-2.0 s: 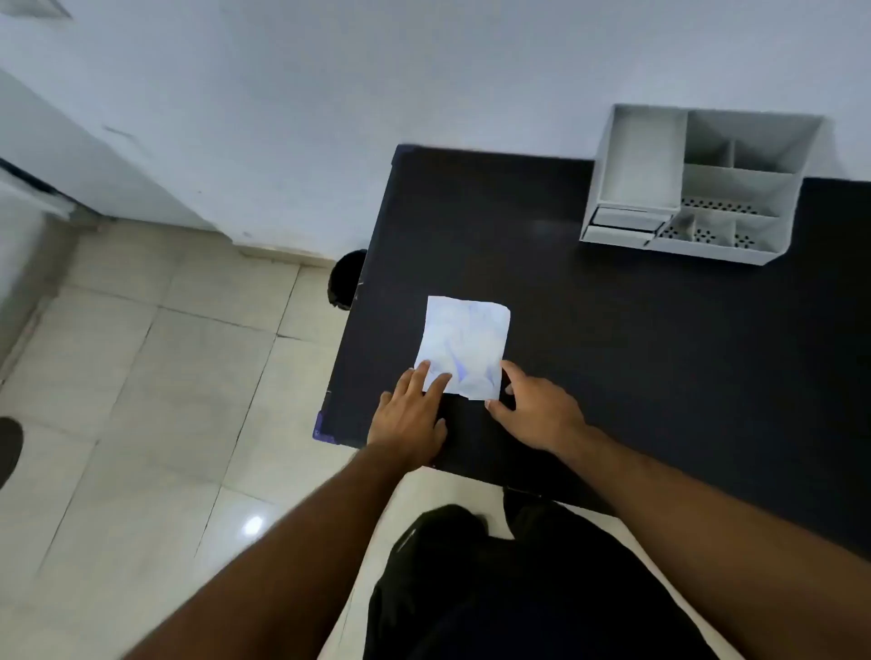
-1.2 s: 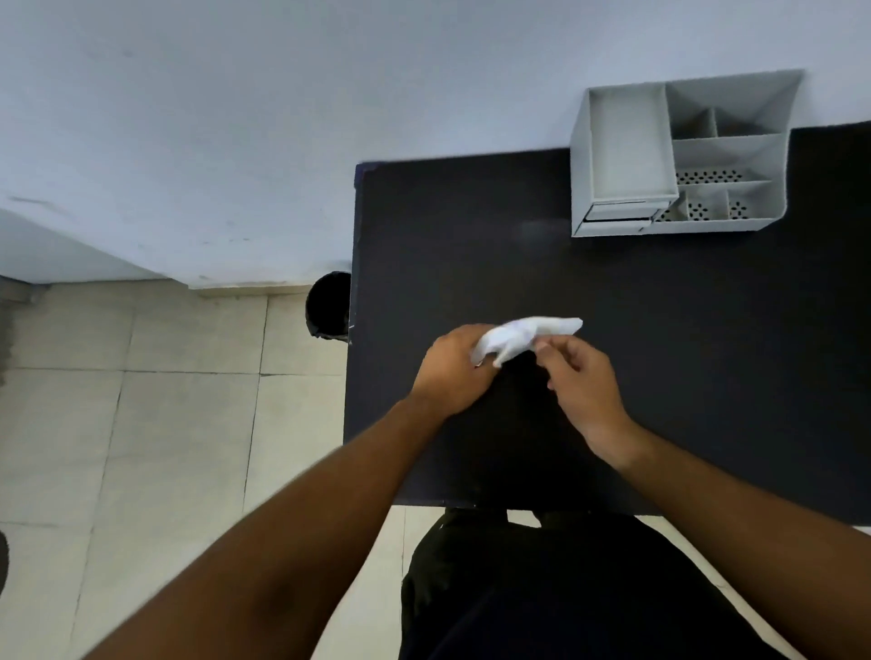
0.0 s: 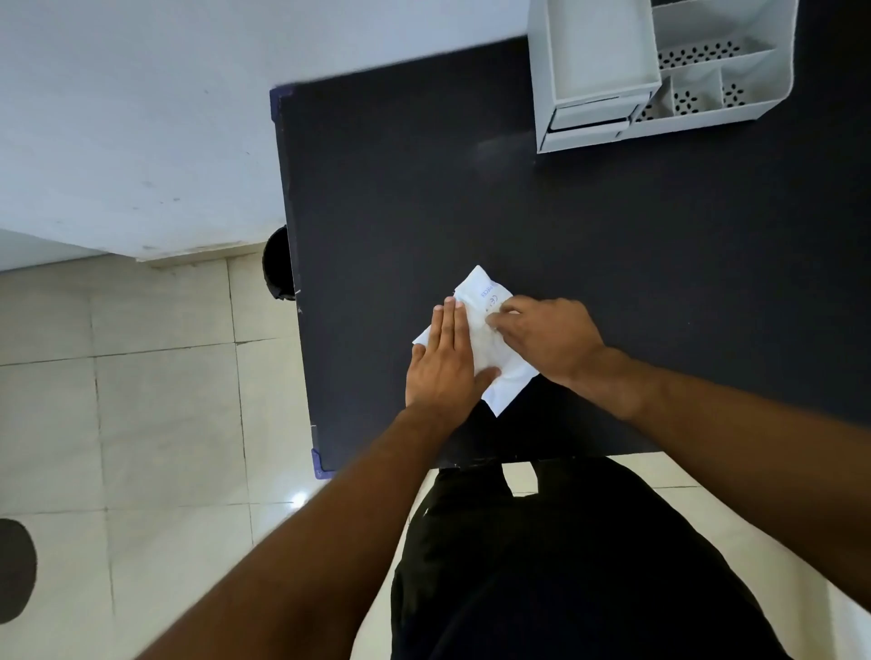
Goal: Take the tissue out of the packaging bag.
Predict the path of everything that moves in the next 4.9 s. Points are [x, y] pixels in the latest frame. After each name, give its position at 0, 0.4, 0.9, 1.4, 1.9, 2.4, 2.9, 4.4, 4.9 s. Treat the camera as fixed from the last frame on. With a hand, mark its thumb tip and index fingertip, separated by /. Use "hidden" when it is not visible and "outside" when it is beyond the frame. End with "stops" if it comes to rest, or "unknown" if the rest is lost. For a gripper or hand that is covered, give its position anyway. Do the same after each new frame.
white packaging bag with blue print: [482, 340] [482, 340] [490, 330] [472, 309] [496, 322] [488, 312] [479, 272] [495, 319] [491, 325]
left hand: [496, 363]/[452, 303] [495, 361]/[452, 302] [474, 356]/[457, 286] [538, 323]/[499, 302] [490, 289]/[477, 283] [416, 272]/[421, 271] [418, 315]/[414, 296] [459, 291]/[453, 303] [451, 302]/[449, 315]
right hand: [507, 336]/[498, 323] [504, 318]/[508, 325] [535, 292]/[530, 294] [543, 309]/[531, 311] [576, 300]/[572, 295] [532, 257]/[517, 250] [546, 338]/[521, 324] [548, 300]/[545, 306] [534, 306]/[527, 318]

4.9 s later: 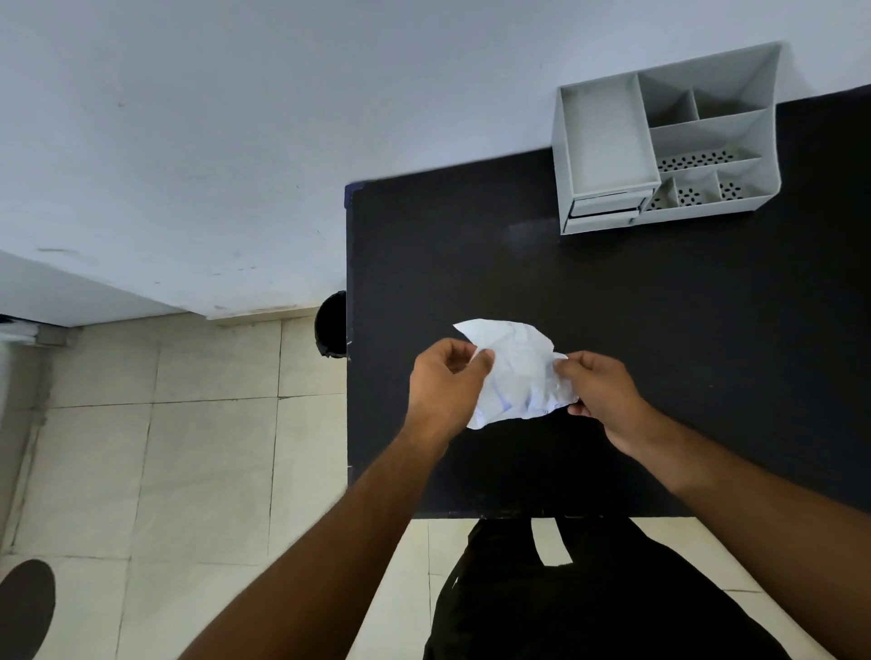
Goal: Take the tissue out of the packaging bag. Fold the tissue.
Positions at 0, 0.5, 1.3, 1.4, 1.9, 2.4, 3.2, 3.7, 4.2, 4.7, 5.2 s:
white packaging bag with blue print: [517, 373] [512, 367] [466, 363] [467, 360] [477, 352] [477, 355] [476, 359] [479, 362] [470, 364] [478, 360] [483, 406]
white tissue: hidden hidden [537, 343] [540, 347] [523, 347] [512, 340] [533, 346] [549, 351] [563, 339] [577, 316] [558, 307]
left hand: [482, 348]/[480, 360] [478, 344]/[473, 356] [416, 369]/[395, 357] [427, 362]/[399, 337] [482, 371]/[463, 337] [482, 376]/[460, 340] [489, 383]/[470, 338] [491, 392]/[476, 342] [495, 400]/[478, 342] [489, 375]/[486, 325] [522, 296]/[520, 294]
right hand: [557, 359]/[551, 370] [554, 356]/[549, 371] [525, 361]/[516, 365] [545, 362]/[534, 368] [524, 367]/[527, 344] [525, 351]/[531, 357] [549, 339]/[550, 337] [555, 349]/[559, 327] [587, 338]/[591, 315] [620, 316]/[603, 306] [582, 326]/[622, 259]

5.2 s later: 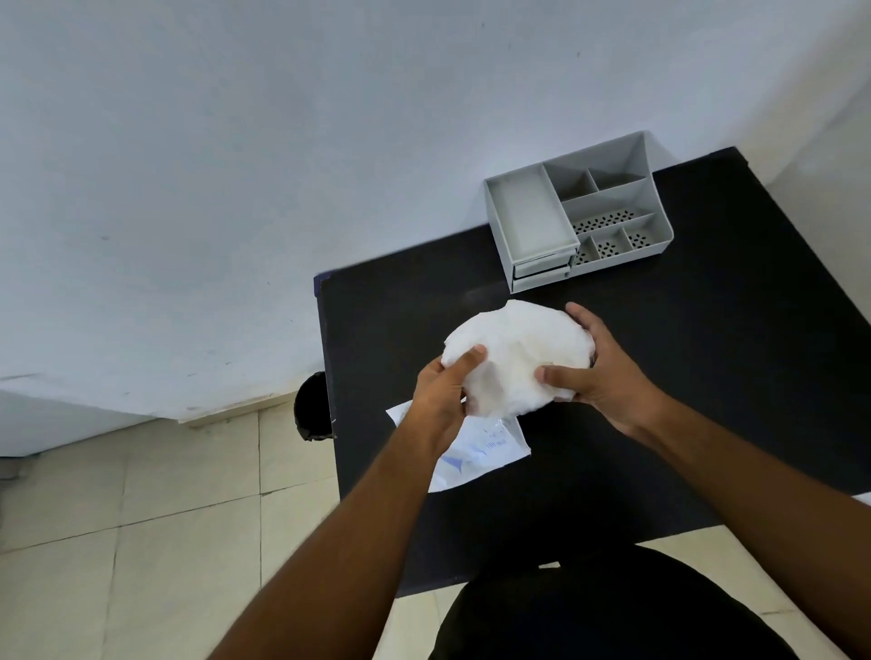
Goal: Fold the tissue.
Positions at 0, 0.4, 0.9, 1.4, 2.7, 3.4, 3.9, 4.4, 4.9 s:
white tissue: [517, 357] [499, 360] [487, 348] [500, 327] [540, 323] [496, 358] [517, 388] [524, 410] [525, 406]
left hand: [485, 352]/[484, 351] [469, 343]/[456, 333] [459, 348]/[448, 333] [447, 308]/[416, 315] [484, 350]/[491, 351] [466, 353]/[475, 354] [474, 308]/[475, 348] [522, 378]/[513, 374] [522, 373]/[515, 361]
right hand: [539, 370]/[561, 309] [533, 402]/[529, 318] [541, 331]/[534, 314] [522, 341]/[521, 322] [539, 332]/[543, 315] [509, 401]/[506, 329] [538, 347]/[527, 338] [540, 358]/[531, 319] [533, 333]/[525, 321]

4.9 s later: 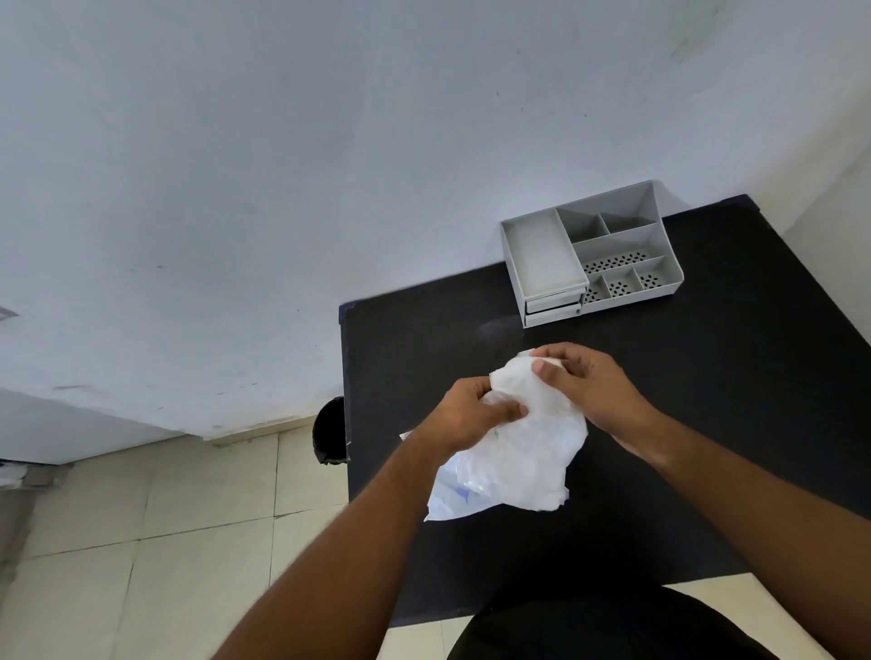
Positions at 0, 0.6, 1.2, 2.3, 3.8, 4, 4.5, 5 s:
white tissue: [528, 435] [522, 456] [519, 447] [539, 448] [533, 463] [522, 457] [520, 454] [524, 441]
left hand: [526, 404]/[521, 392] [525, 430]/[522, 419] [517, 415]/[519, 414] [539, 407]/[535, 404] [508, 412]/[529, 411] [510, 393]/[524, 404] [520, 395]/[516, 396] [525, 397]/[518, 401]
right hand: [537, 366]/[529, 355] [538, 395]/[525, 378] [539, 405]/[517, 391] [527, 378]/[522, 381] [532, 427]/[529, 424] [523, 440]/[519, 435] [512, 397]/[511, 377] [526, 383]/[518, 376]

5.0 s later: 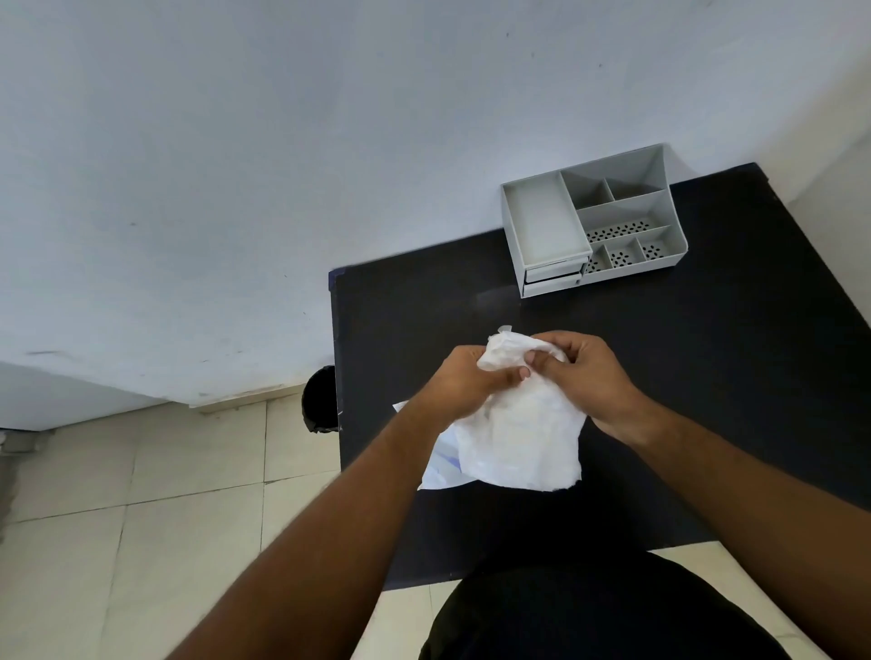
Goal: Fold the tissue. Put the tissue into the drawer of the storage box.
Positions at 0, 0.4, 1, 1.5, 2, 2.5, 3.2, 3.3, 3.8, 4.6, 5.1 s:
white tissue: [523, 414] [528, 407] [532, 412] [545, 415] [546, 404] [547, 396] [537, 371] [527, 361] [499, 344] [503, 357] [513, 372]
small grey plastic drawer: [555, 269] [555, 269] [555, 269] [555, 269] [555, 269] [555, 269] [555, 269] [555, 269] [554, 269] [567, 294] [572, 301]
left hand: [526, 369]/[517, 373] [528, 368]/[520, 370] [493, 310]/[527, 364] [537, 357]/[529, 362] [540, 345]/[526, 336] [537, 337]/[524, 344] [520, 334]/[504, 342] [506, 324]/[492, 335] [478, 314]/[465, 324] [486, 328]/[475, 336] [497, 340]/[486, 347]
right hand: [527, 355]/[519, 348] [528, 371]/[525, 343] [525, 375]/[520, 357] [538, 369]/[529, 351] [538, 352]/[537, 317] [538, 347]/[538, 326] [552, 316]/[546, 312] [557, 297]/[554, 296] [552, 258]/[549, 266] [572, 315]/[576, 326] [581, 332]/[580, 343]

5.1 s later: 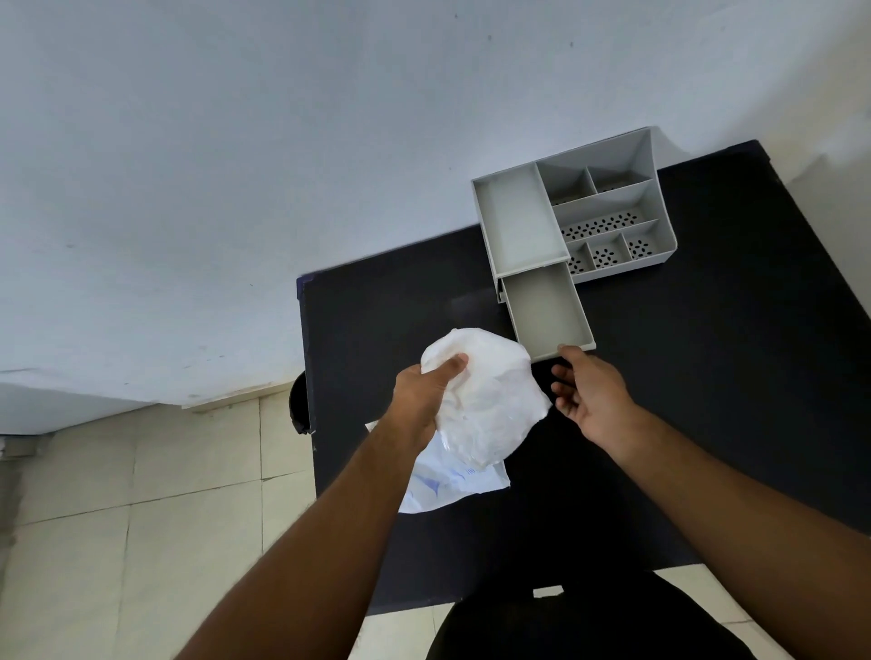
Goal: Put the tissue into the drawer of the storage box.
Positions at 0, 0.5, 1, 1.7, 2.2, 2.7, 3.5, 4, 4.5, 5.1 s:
white tissue: [485, 395] [516, 404] [545, 350] [551, 332] [544, 322] [543, 319] [544, 313] [543, 305] stops
left hand: [466, 362]/[457, 366] [502, 361]/[490, 366] [540, 300]/[506, 305] [517, 305]/[498, 310] [520, 301]/[507, 303] [515, 317]/[504, 317] [516, 317]/[512, 326] [536, 335]/[521, 330] [543, 373]/[524, 303] [543, 362]/[517, 283]
right hand: [557, 349]/[557, 360] [534, 351]/[524, 355] [552, 308]/[563, 290] [563, 290]/[583, 279] [561, 296]/[573, 269] [562, 299]/[564, 277] [569, 298]/[567, 282] [567, 314]/[566, 298] [555, 320]/[561, 283] [543, 323]/[557, 277]

